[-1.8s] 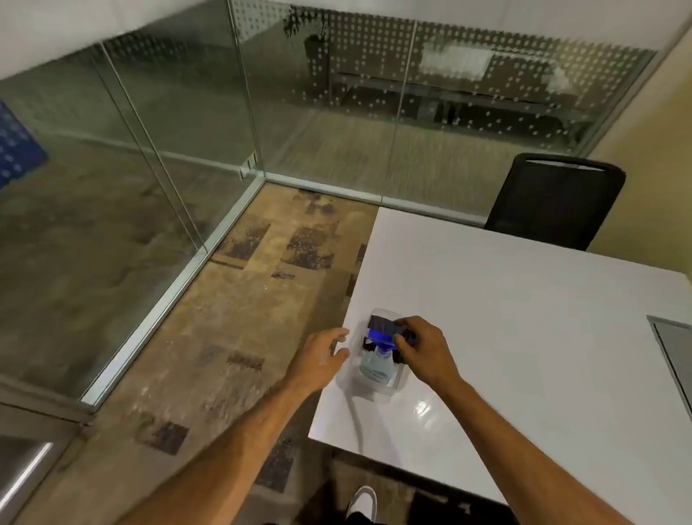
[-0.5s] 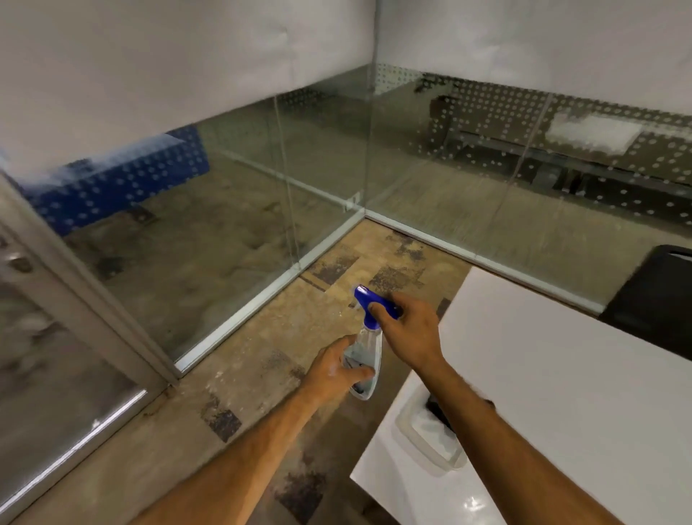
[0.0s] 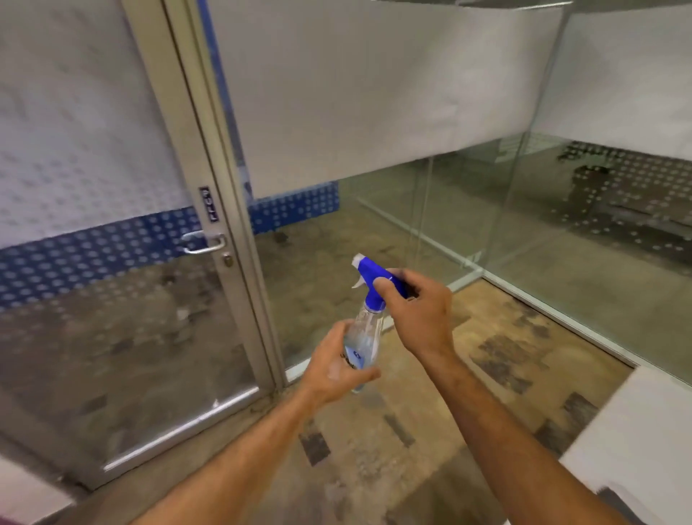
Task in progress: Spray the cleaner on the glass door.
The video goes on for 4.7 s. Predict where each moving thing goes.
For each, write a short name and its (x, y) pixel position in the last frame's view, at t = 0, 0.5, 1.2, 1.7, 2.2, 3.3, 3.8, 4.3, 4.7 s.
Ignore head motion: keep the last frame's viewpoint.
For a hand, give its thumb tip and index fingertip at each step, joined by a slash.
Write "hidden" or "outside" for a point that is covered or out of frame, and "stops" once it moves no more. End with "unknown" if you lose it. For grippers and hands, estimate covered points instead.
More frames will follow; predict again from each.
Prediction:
clear spray bottle with blue trigger head: (365, 328) (186, 283) (73, 207) (13, 154) outside outside outside outside outside
left hand: (381, 372)/(363, 329) (210, 326)/(203, 299) (106, 246)/(102, 214) (58, 194)/(48, 172) (33, 165)/(14, 142) outside outside (18, 218)/(5, 192) (55, 219)/(52, 194)
right hand: (381, 281)/(378, 284) (170, 246)/(190, 211) (50, 161)/(57, 153) outside outside outside outside outside outside

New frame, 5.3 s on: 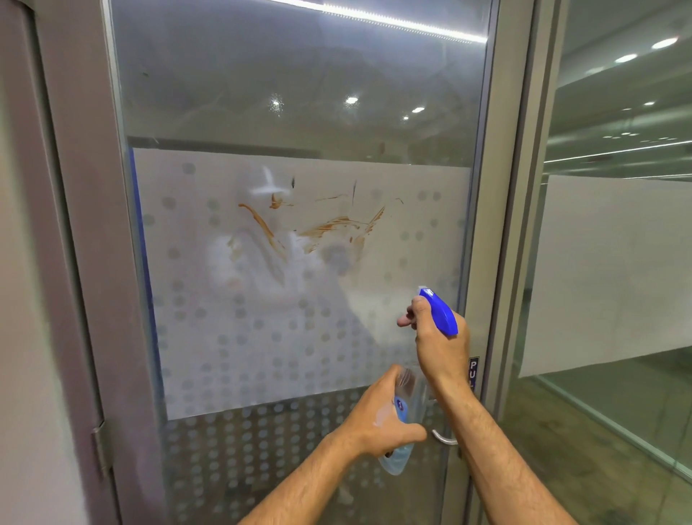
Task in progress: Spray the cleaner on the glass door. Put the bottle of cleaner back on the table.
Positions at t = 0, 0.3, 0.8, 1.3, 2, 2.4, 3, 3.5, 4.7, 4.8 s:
clear spray bottle with blue trigger head: (411, 385) (391, 388) (396, 427) (548, 514) outside outside hidden hidden hidden hidden
left hand: (421, 429)/(411, 392) (404, 433)/(395, 389) (410, 475)/(401, 434) outside/(536, 503) outside unknown
right hand: (418, 299)/(406, 321) (390, 308)/(383, 328) (389, 359)/(389, 377) (539, 438)/(543, 439) outside outside unknown

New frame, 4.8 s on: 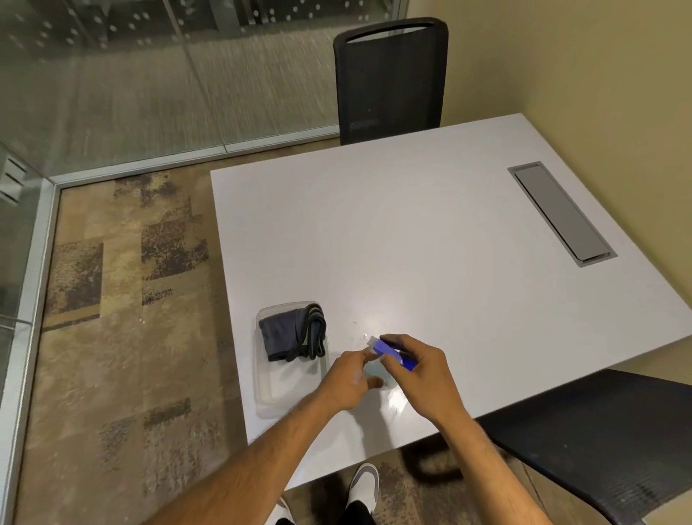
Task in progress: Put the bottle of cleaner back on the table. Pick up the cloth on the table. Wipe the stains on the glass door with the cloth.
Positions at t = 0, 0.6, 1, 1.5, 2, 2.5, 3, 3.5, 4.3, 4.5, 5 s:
dark blue-grey cloth with green side: (293, 332) (297, 332) (296, 333) (304, 332) (280, 335) (210, 400) outside outside hidden hidden hidden
left hand: (383, 380)/(382, 357) (279, 343)/(276, 320) (283, 351)/(260, 320) (281, 356)/(284, 327) (275, 355)/(283, 326) (121, 454)/(100, 410) outside unknown
right hand: (385, 353)/(378, 338) (310, 336)/(305, 314) (312, 344)/(296, 312) (317, 345)/(306, 330) (260, 388)/(283, 316) (184, 406)/(150, 407) outside unknown

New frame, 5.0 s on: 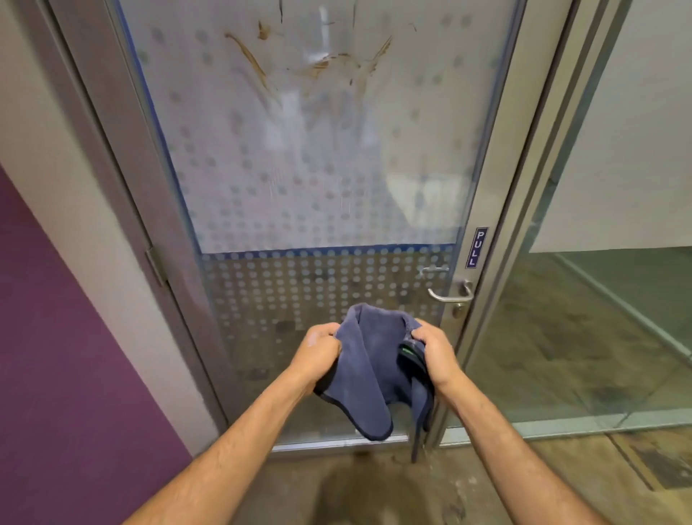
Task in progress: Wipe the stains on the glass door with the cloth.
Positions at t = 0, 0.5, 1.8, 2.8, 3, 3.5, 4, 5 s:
dark blue-grey cloth with green side: (376, 366) (402, 345) (340, 323) (353, 313) (363, 317) (341, 303) (326, 293) (408, 118)
left hand: (334, 348)/(344, 349) (380, 356)/(385, 323) (323, 284)/(336, 284) (324, 282)/(324, 278) (335, 306)/(334, 268) (329, 293)/(324, 255) (326, 271)/(330, 237) (232, 93)/(191, 46)
right hand: (411, 333)/(394, 331) (390, 301)/(377, 306) (371, 297)/(386, 279) (387, 283)/(384, 275) (398, 285)/(399, 278) (364, 325)/(363, 286) (327, 303)/(339, 244) (401, 115)/(443, 113)

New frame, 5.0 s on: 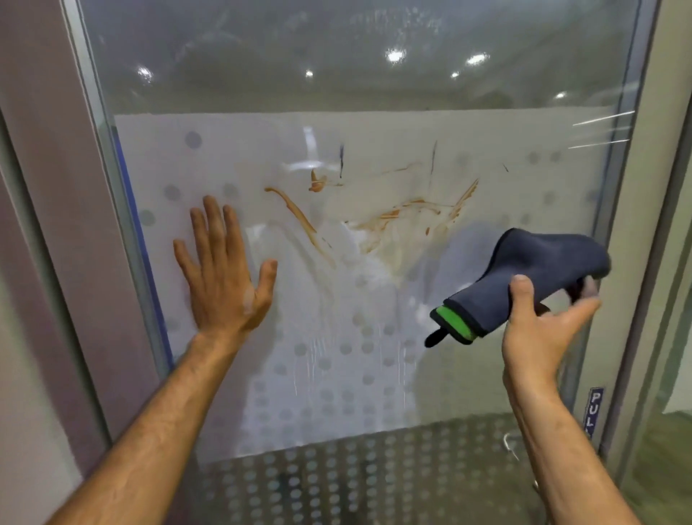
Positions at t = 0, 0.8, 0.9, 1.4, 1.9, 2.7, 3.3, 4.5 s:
dark blue-grey cloth with green side: (519, 276) (495, 193) (481, 194) (450, 302) (478, 244) (439, 195) (486, 301) (475, 362)
right hand: (515, 275)/(571, 270) (466, 194)/(510, 158) (450, 195)/(492, 156) (418, 320)/(438, 278) (445, 249)/(482, 209) (414, 204)/(421, 167) (466, 300)/(498, 275) (451, 362)/(490, 335)

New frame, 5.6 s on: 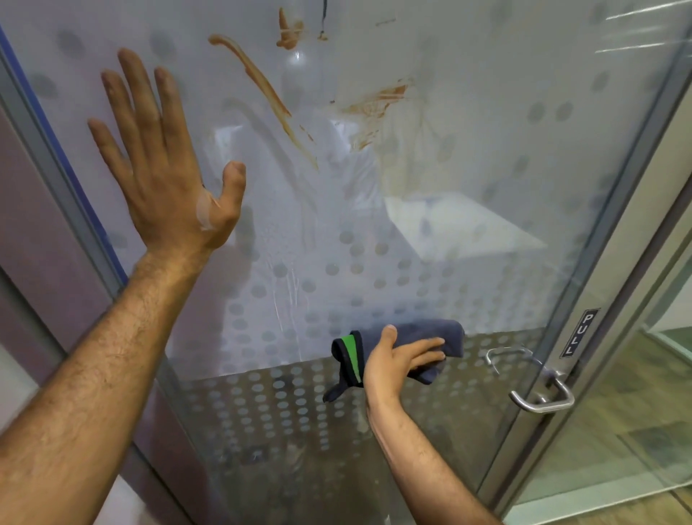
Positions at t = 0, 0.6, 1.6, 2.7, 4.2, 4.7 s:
dark blue-grey cloth with green side: (398, 351) (444, 133) outside (455, 68) (392, 209) (380, 139)
left hand: (237, 149)/(147, 72) (234, 159)/(149, 69) stops
right hand: (393, 321)/(437, 334) (404, 144)/(442, 74) (373, 5)/outside (407, 79)/outside (338, 210)/(385, 168) (338, 142)/(373, 76)

